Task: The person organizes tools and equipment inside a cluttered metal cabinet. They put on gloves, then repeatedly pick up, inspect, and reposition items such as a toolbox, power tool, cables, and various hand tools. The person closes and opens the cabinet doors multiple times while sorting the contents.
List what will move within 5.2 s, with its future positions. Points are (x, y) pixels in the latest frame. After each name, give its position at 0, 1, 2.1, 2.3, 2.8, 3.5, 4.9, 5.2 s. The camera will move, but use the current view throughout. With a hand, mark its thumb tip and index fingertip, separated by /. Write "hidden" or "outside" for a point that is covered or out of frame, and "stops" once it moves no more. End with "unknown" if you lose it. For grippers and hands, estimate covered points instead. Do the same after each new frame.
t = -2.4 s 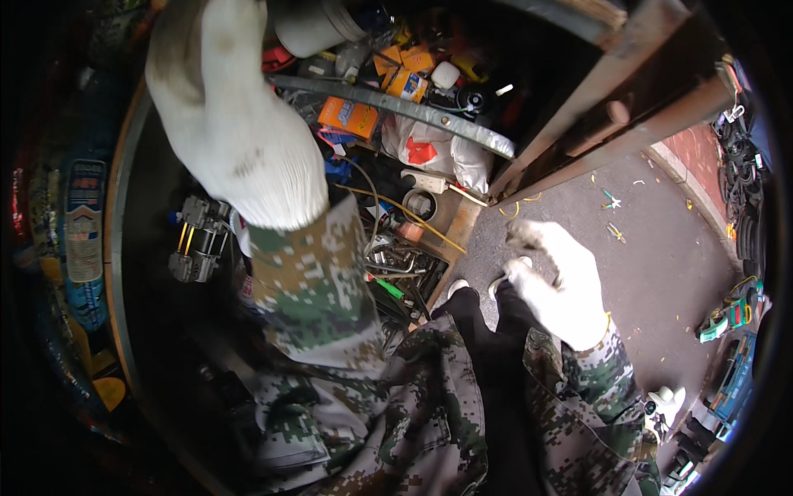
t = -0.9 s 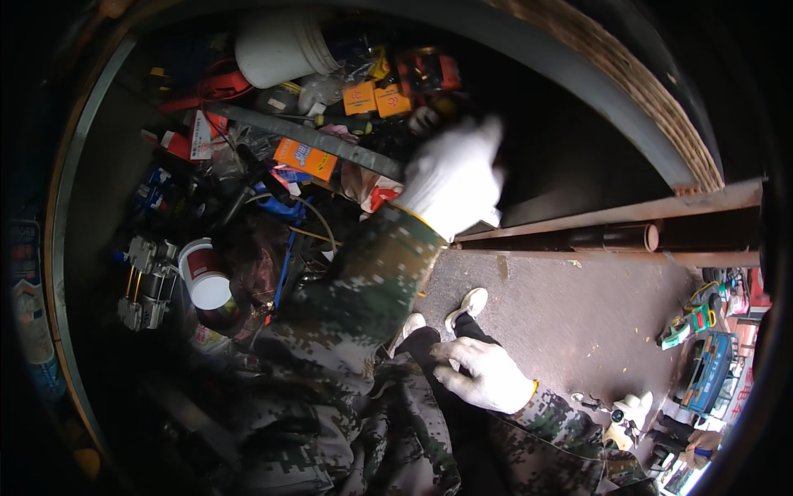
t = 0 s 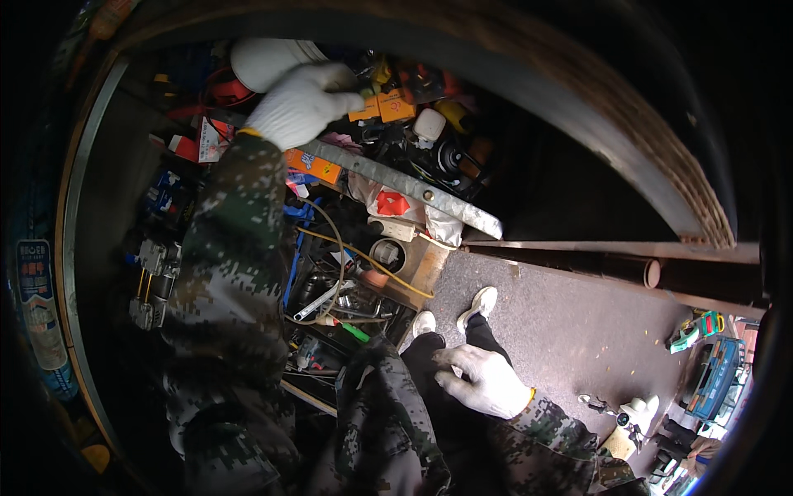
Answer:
small orange box: (364, 108) (364, 108) (364, 108) (364, 108) (426, 95) (414, 102) stops
small orange box: (395, 105) (395, 105) (396, 118) (383, 126) (401, 123) (432, 119) stops
yellow tape measure: (381, 68) (381, 68) (381, 68) (381, 68) (405, 68) (373, 76) stops
left hand: (353, 106)/(342, 94) (333, 83)/(323, 67) (328, 51)/(297, 60) (330, 52)/(298, 62) (330, 53)/(301, 65) (326, 55)/(297, 69) (328, 55)/(299, 64) (331, 60)/(297, 65)
right hand: (442, 380)/(441, 360) (441, 104)/(488, 57) (406, 154)/(417, 132) (402, 148)/(407, 121) (448, 113)/(437, 81) (362, 135)/(358, 133) (390, 206)/(415, 167) (417, 205)/(439, 129)

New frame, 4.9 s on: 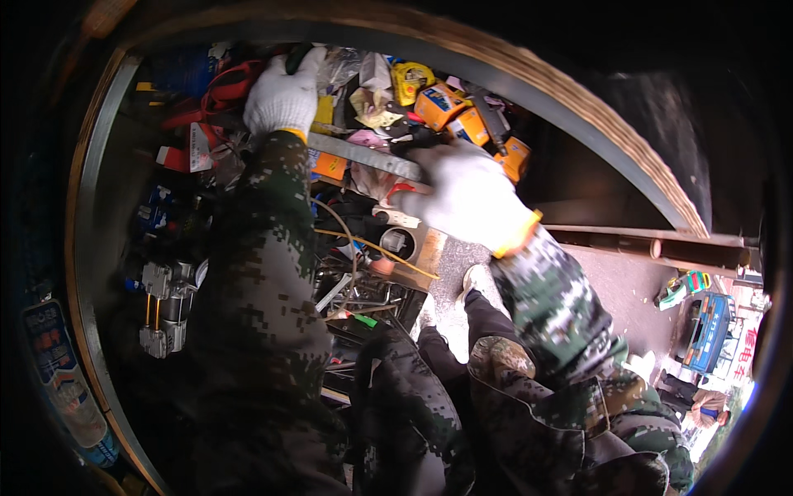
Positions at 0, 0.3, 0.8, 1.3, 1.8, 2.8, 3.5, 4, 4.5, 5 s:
blue cordless impact wrench: hidden hidden hidden hidden hidden hidden hidden (313, 404) (424, 319) (428, 363)
dark green object: (297, 57) (303, 62) (314, 79) hidden hidden hidden hidden hidden hidden hidden
left hand: (324, 52)/(291, 63) (328, 57)/(289, 64) (341, 80)/(303, 73) (369, 125)/(319, 65) (357, 108)/(323, 77) (470, 189)/(447, 162) (477, 427)/(465, 426) (463, 405)/(448, 402) (443, 349)/(431, 344) (427, 376)/(412, 367)
right hand: (406, 198)/(423, 159) (433, 195)/(449, 124) (387, 193)/(414, 140) (473, 267)/(460, 225) (463, 270)/(454, 247) (503, 309)/(483, 294) (293, 446)/(260, 397) (288, 392)/(279, 392) (447, 219)/(455, 224) (457, 308)/(431, 317)

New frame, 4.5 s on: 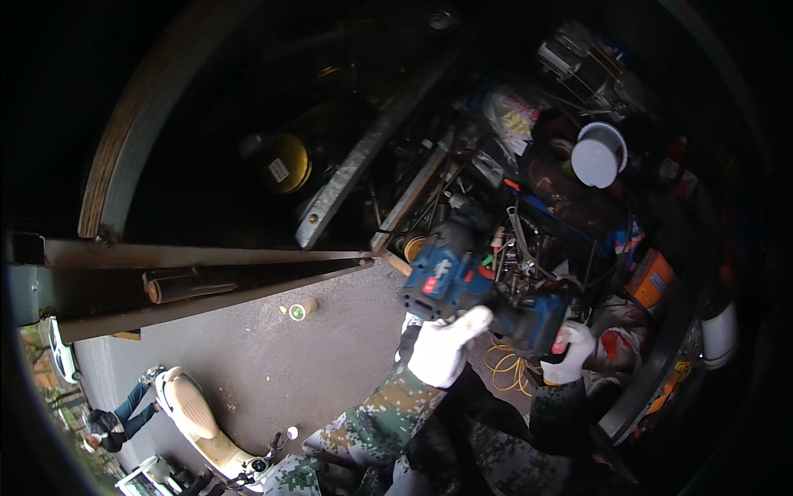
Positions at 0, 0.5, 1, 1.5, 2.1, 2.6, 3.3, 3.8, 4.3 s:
blue cordless impact wrench: (483, 295) (436, 292) (530, 274) (566, 278) hidden hidden hidden hidden hidden
round yellow-lidded tin: (284, 164) (284, 164) (284, 164) (284, 164) (284, 164) (284, 164) (284, 164) (284, 164) (278, 104)
left hand: (476, 319)/(473, 303) (430, 292)/(432, 272) (437, 309)/(439, 288) (389, 317)/(391, 301) (310, 329)/(304, 305) (315, 335)/(302, 310) (417, 261)/(399, 260) (422, 264)/(396, 268) (426, 254)/(401, 261)
right hand: (565, 330)/(562, 337) (494, 333)/(479, 302) (546, 325)/(543, 307) (589, 316)/(582, 309) (566, 251)/(576, 223) (462, 166)/(465, 118) (322, 15)/outside (284, 118)/(290, 85) (257, 103)/(265, 91)

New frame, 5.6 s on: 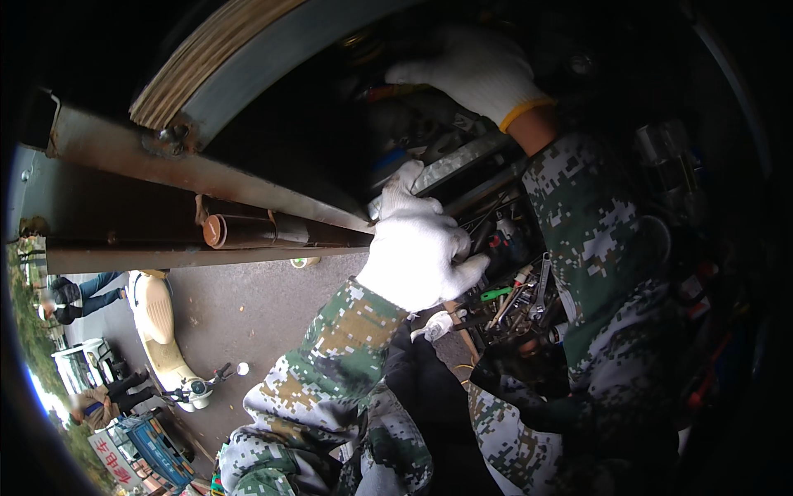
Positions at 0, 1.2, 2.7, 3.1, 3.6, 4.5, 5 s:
stack of translucent plastic cups: hidden hidden hidden hidden hidden (525, 58) (543, 23)
right hand: (394, 74)/(429, 60) (462, 78)/(460, 75) (458, 32)/(463, 41) (495, 61)/(498, 66) (556, 67)/(557, 63) (525, 30)/(527, 29) outside/(550, 0)

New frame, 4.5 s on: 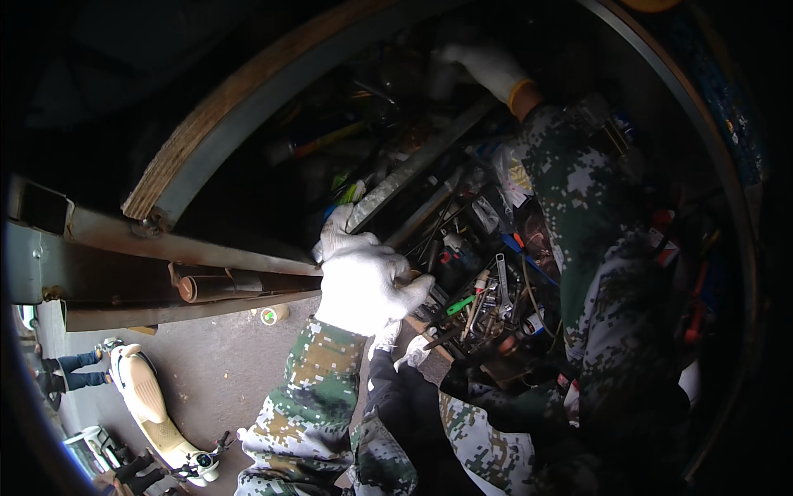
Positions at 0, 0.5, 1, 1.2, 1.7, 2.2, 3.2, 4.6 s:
stack of translucent plastic cups: (442, 77) (449, 40) (452, 83) (394, 70) (392, 76) (276, 111) (304, 137) hidden
left hand: (426, 279)/(402, 286) (426, 277)/(401, 281) (412, 276)/(385, 279) (401, 276)/(375, 283) (390, 273)/(368, 280) (371, 281)/(351, 289) (397, 293)/(372, 298) (413, 270)/(387, 267)
right hand: (436, 49)/(440, 47) (453, 9)/(453, 14) (440, 63)/(446, 49) (416, 80)/(433, 65) (401, 107)/(419, 91) (312, 159)/(322, 131) (385, 23)/outside (314, 155)/(313, 147)

